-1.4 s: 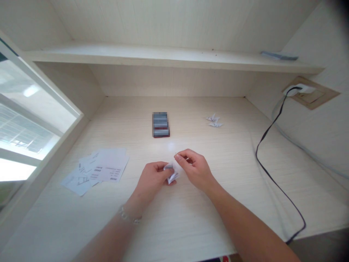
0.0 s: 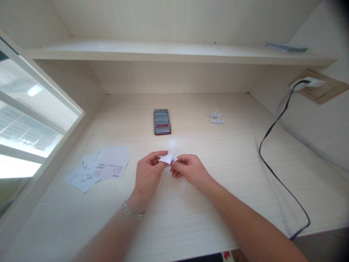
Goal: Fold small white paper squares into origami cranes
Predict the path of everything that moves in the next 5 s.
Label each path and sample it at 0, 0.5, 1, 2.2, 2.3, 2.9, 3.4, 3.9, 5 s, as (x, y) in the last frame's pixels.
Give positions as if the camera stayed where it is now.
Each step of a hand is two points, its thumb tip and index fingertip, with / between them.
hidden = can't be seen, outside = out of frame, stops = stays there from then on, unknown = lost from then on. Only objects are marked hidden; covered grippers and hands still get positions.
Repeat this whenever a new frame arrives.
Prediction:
left hand: (168, 163)/(168, 153) (168, 162)/(167, 153) (167, 162)/(167, 153) (167, 159)/(165, 151) (167, 159)/(165, 152) (172, 164)/(172, 155) (174, 162)/(174, 156) (175, 162)/(174, 155) (175, 162)/(175, 158)
right hand: (170, 161)/(171, 169) (169, 162)/(171, 169) (168, 165)/(170, 172) (168, 169)/(170, 175) (167, 174)/(169, 175) (176, 161)/(176, 157) (175, 160)/(173, 157) (176, 159)/(172, 157) (176, 160)/(175, 158)

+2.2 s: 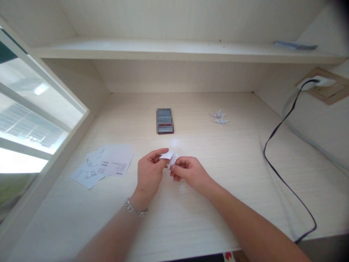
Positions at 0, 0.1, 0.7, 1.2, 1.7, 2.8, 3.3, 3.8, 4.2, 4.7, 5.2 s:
partly folded white origami paper: (170, 159) (170, 159) (175, 162) (176, 163) (177, 163) (176, 164) (176, 164) (179, 160) stops
left hand: (170, 158)/(168, 150) (170, 158)/(168, 151) (175, 163)/(175, 155) (177, 161)/(177, 155) (179, 161)/(177, 154) (178, 161)/(178, 158) (174, 158)/(177, 159) (176, 160)/(177, 152) (174, 157)/(177, 152) (178, 161)/(180, 155) (177, 160)/(179, 155)
right hand: (171, 168)/(173, 174) (170, 173)/(172, 174) (179, 160)/(179, 156) (179, 159)/(176, 156) (179, 158)/(175, 156) (179, 159)/(178, 157) (178, 159)/(178, 159) (180, 155)/(180, 156) (182, 153)/(178, 156) (180, 157)/(178, 158) (180, 157)/(178, 158)

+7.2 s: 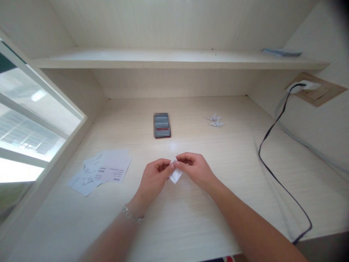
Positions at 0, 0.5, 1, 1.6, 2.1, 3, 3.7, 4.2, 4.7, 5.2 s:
partly folded white origami paper: (175, 172) (176, 175) (177, 176) (178, 177) (178, 178) (179, 179) stops
left hand: (176, 165)/(177, 167) (178, 167)/(178, 170) (179, 168)/(179, 170) (179, 169)/(179, 171) (180, 171)/(180, 172) (181, 171)/(180, 175) stops
right hand: (175, 164)/(174, 160) (175, 165)/(174, 165) (176, 163)/(174, 163) (176, 162)/(175, 162) (178, 162)/(177, 163) (179, 163)/(179, 165) (179, 165)/(179, 167) (179, 170)/(178, 171) (180, 166)/(178, 171) (182, 165)/(182, 167)

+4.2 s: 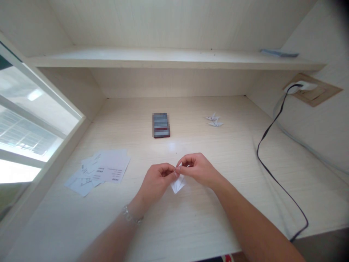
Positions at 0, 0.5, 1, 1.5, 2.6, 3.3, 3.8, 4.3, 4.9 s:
partly folded white origami paper: (178, 180) (178, 181) (178, 181) (178, 180) (178, 180) (179, 181) (175, 168) stops
left hand: (181, 173)/(180, 176) (180, 173)/(180, 176) (180, 173)/(179, 177) (179, 172)/(179, 176) (180, 174)/(180, 177) (179, 173)/(180, 177) (173, 165)/(174, 162) (174, 165)/(172, 158) (173, 167)/(170, 158)
right hand: (177, 170)/(177, 171) (178, 165)/(177, 170) (181, 165)/(180, 167) (181, 162)/(180, 166) (180, 166)/(179, 168) (180, 168)/(178, 172) (176, 168)/(177, 162) (174, 167)/(176, 162) (174, 165)/(174, 162)

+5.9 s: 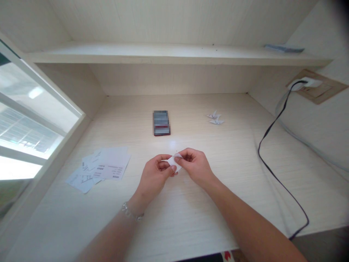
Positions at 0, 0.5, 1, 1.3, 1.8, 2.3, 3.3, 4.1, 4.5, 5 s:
left hand: (177, 167)/(173, 159) (179, 168)/(173, 159) (178, 169)/(175, 162) (178, 172)/(176, 164) (177, 170)/(177, 164) (177, 169)/(177, 166) (170, 163)/(170, 160) (173, 163)/(169, 157) (174, 163)/(174, 162) (175, 164)/(173, 165)
right hand: (176, 159)/(176, 159) (177, 158)/(177, 158) (178, 157)/(178, 157) (179, 156)/(179, 156) (179, 156)/(179, 156) (177, 157)/(177, 156) (177, 162)/(174, 159) (174, 164)/(178, 161) (175, 160)/(179, 155) (176, 159)/(178, 152)

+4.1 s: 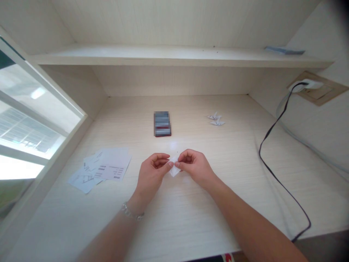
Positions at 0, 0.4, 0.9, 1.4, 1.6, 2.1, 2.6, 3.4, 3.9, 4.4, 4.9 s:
partly folded white origami paper: (174, 165) (174, 164) (174, 161) (173, 162) (174, 163) (175, 156) (172, 159) stops
left hand: (174, 164)/(170, 158) (175, 163)/(175, 163) (176, 165)/(174, 166) (170, 162)/(170, 164) (170, 163)/(172, 166) (172, 162)/(169, 154) stops
right hand: (175, 165)/(179, 162) (176, 161)/(180, 156) (177, 160)/(179, 153) (176, 159)/(177, 160) (176, 160)/(178, 164) (179, 157)/(178, 155) (175, 163)/(173, 158) (176, 161)/(169, 159) (177, 159)/(171, 160) stops

